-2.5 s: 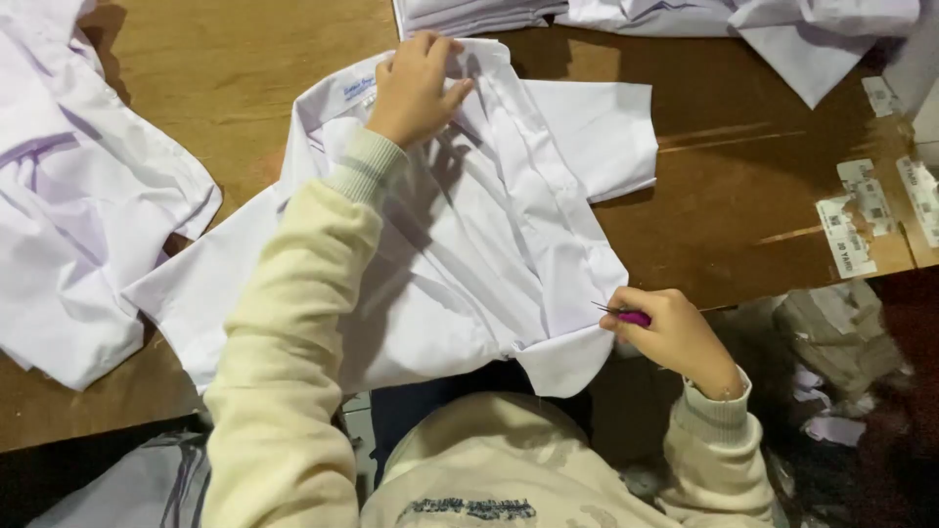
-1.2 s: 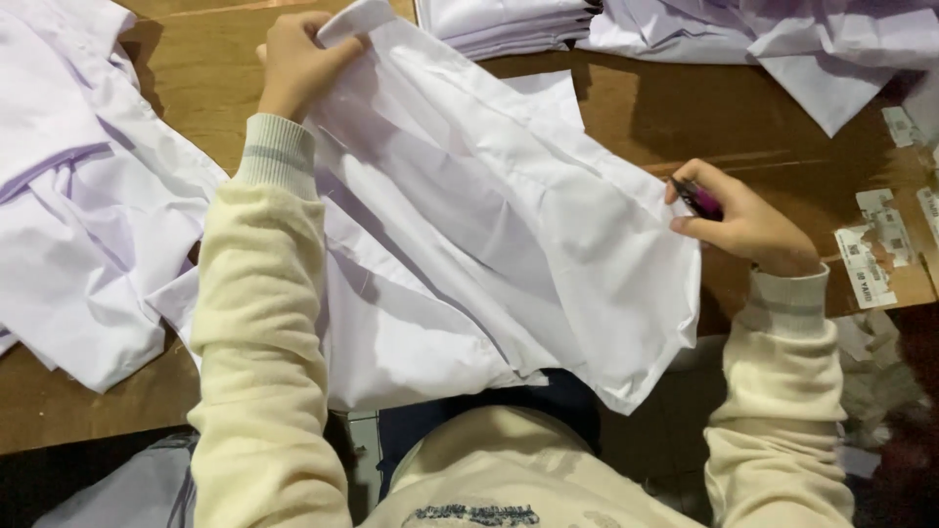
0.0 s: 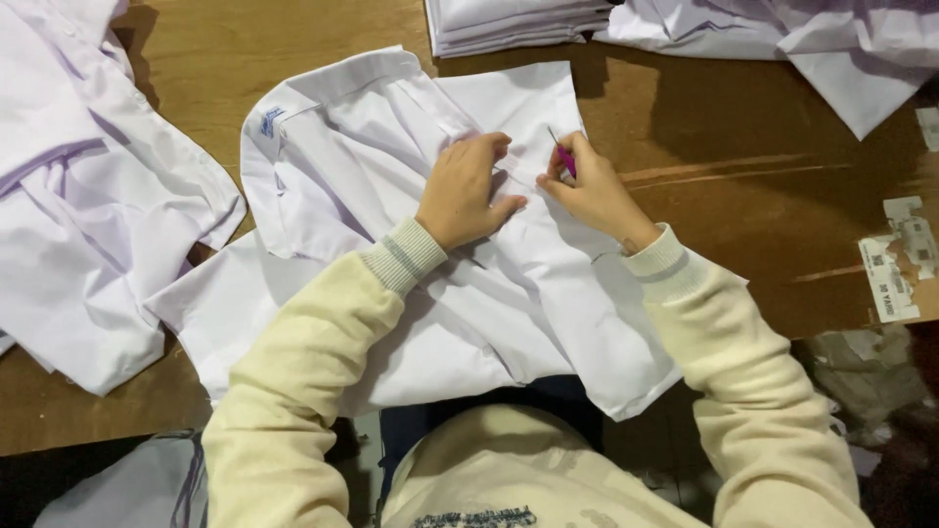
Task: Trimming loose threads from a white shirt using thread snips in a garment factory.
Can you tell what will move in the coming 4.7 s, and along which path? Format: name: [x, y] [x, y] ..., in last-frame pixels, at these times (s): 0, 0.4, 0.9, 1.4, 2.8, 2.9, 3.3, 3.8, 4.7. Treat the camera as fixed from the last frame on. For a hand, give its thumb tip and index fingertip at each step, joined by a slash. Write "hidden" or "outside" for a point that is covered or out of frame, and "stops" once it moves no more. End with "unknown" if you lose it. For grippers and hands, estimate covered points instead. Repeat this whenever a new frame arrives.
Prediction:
pink and black thread snips: [565, 155] [561, 162] [576, 163] [575, 172] [579, 150] [579, 151] [580, 149] [579, 151] [563, 161]
left hand: [528, 197]/[507, 140] [527, 197]/[498, 136] [501, 145]/[486, 123] [290, 452]/[275, 471] [530, 181]/[524, 177] [534, 180]/[522, 180] [529, 182]/[530, 178] [528, 174]/[523, 175] [533, 161]/[515, 153]
right hand: [544, 182]/[556, 161] [540, 195]/[555, 169] [555, 194]/[568, 171] [555, 192]/[571, 183] [556, 178]/[563, 160] stops

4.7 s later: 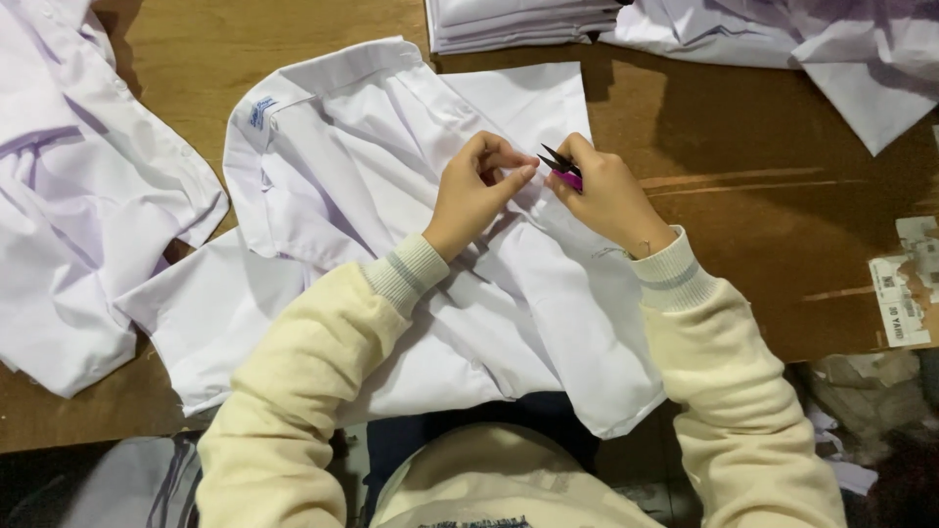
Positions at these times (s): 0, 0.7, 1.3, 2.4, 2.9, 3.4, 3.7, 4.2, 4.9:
pink and black thread snips: [565, 170] [561, 161] [538, 165] [527, 164] [528, 166] [529, 166] [600, 135] [624, 164] [605, 162]
left hand: [533, 170]/[515, 161] [520, 185]/[504, 165] [524, 184]/[489, 160] [523, 187]/[495, 161] [525, 187]/[499, 163] [525, 187]/[499, 163] [538, 186]/[520, 174] [561, 175]/[569, 156] [555, 197]/[557, 187]
right hand: [554, 182]/[562, 167] [546, 179]/[546, 136] [536, 163]/[537, 150] [528, 168]/[529, 153] [527, 169]/[532, 158] [527, 167]/[532, 157] [578, 146]/[588, 118] [594, 188]/[608, 173] [582, 202]/[592, 180]

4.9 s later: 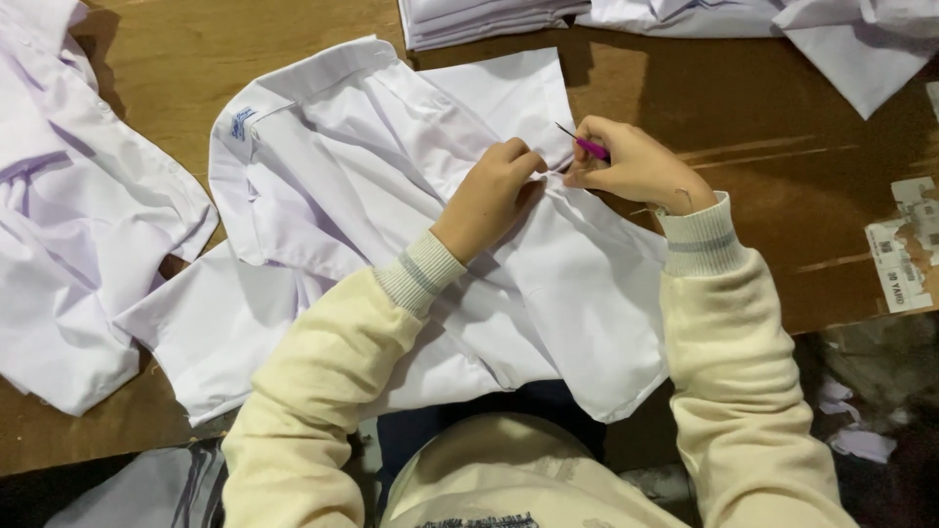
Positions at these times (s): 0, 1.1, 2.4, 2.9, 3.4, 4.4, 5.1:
white short-sleeved shirt with blue collar label: [425, 232] [422, 230] [421, 230] [422, 230] [433, 236] [433, 252] [433, 252]
pink and black thread snips: [588, 145] [594, 171] [591, 176] [593, 171] [595, 165] [598, 178] [600, 176]
left hand: [541, 184]/[542, 174] [543, 180]/[539, 175] [545, 180]/[543, 176] [545, 177]/[543, 174] [538, 173]/[537, 175] [292, 460]/[257, 423] [428, 237]/[434, 208]
right hand: [568, 187]/[577, 164] [586, 191]/[577, 168] [578, 192]/[570, 181] [585, 187]/[575, 173] [587, 182]/[580, 160] [589, 200]/[585, 178] [594, 194]/[589, 179]

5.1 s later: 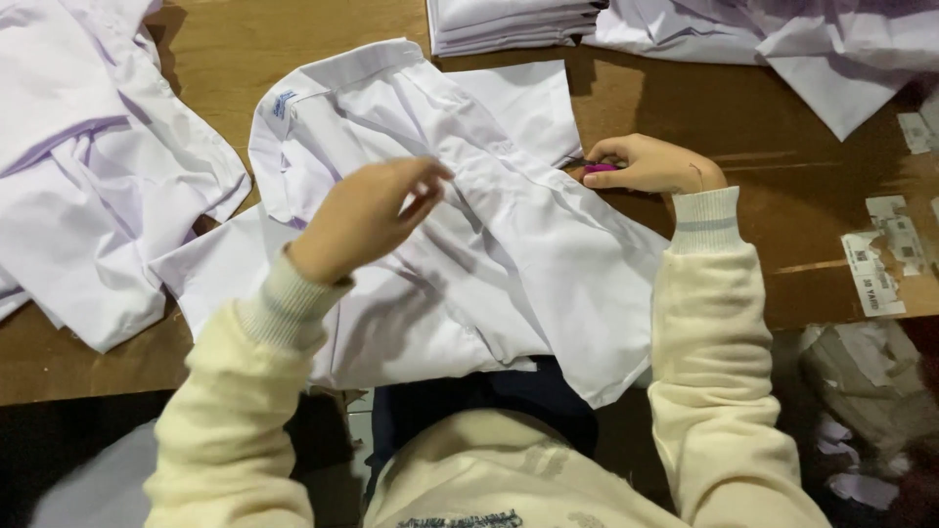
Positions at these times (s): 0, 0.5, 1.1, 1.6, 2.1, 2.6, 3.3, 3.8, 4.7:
pink and black thread snips: [596, 167] [602, 172] [605, 150] [588, 157] [590, 145] [592, 144] [594, 146] [598, 143] [611, 169]
left hand: [438, 201]/[445, 176] [460, 119]/[458, 97] [425, 72]/[414, 70] [362, 63]/[358, 71] [373, 86]/[368, 71] [506, 152]/[501, 135] [506, 154]/[504, 144] [517, 148]/[509, 143] [557, 166]/[556, 156]
right hand: [589, 181]/[586, 172] [586, 201]/[600, 197] [585, 165]/[596, 171] [567, 173]/[572, 165] [570, 157]/[577, 158] [573, 155]/[584, 159] [583, 169]/[581, 159] [584, 166]/[584, 139] [604, 193]/[603, 173]

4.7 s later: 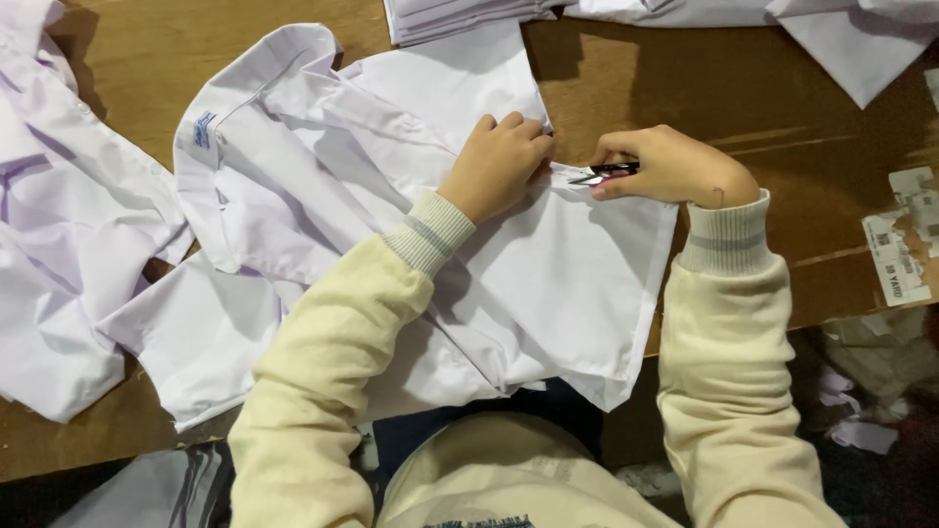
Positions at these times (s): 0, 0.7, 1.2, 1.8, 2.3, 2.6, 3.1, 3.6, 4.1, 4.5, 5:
pink and black thread snips: [606, 173] [606, 173] [604, 170] [593, 164] [610, 155] [595, 165] [587, 167] [588, 168] [589, 169] [611, 148] [551, 149]
left hand: [544, 168]/[543, 157] [542, 167]/[549, 154] [544, 170]/[544, 160] [553, 156]/[543, 154] [552, 161]/[546, 154] [549, 161]/[550, 152] [550, 157]/[547, 146] [552, 159]/[547, 149] [547, 159]/[546, 154] [508, 117]/[506, 113] [466, 111]/[473, 103]
right hand: [599, 202]/[597, 177] [601, 196]/[599, 175] [595, 188]/[597, 170] [589, 182]/[586, 164] [599, 174]/[598, 153] [586, 184]/[587, 165] [581, 185]/[582, 171] [584, 184]/[581, 166] [585, 184]/[576, 165] [589, 166]/[597, 144] [532, 167]/[545, 147]

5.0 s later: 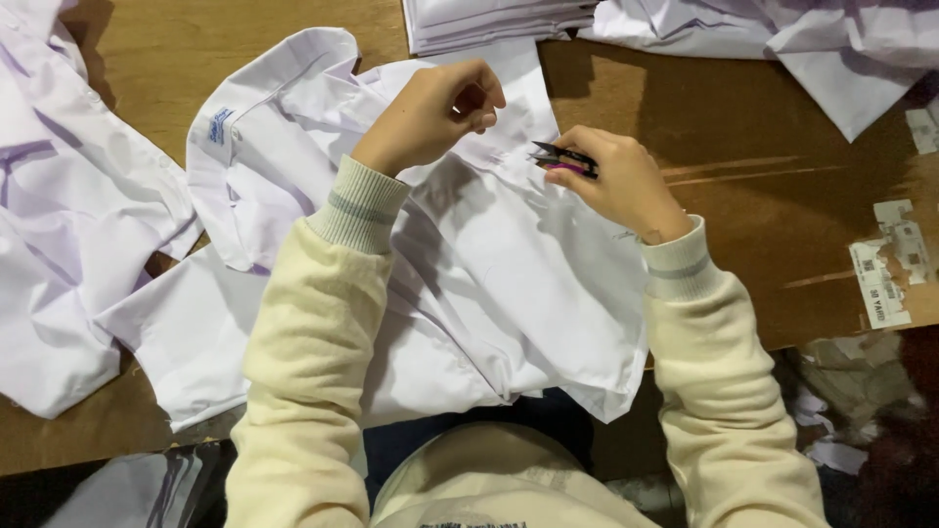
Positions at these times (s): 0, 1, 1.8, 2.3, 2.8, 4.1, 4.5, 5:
pink and black thread snips: [565, 160] [519, 167] [520, 168] [549, 147] [626, 109] [615, 117] [614, 116] [640, 105]
left hand: [486, 118]/[494, 110] [487, 115]/[501, 110] [495, 119]/[500, 113] [486, 110]/[494, 106] [363, 478]/[369, 485] [486, 303]/[487, 254] [473, 269]/[478, 279] [413, 373]/[419, 391]
right hand: [546, 176]/[559, 157] [504, 175]/[522, 166] [505, 174]/[523, 170] [531, 152]/[549, 146] [603, 109]/[621, 109] [590, 119]/[606, 116] [591, 120]/[606, 116] [617, 105]/[634, 103]

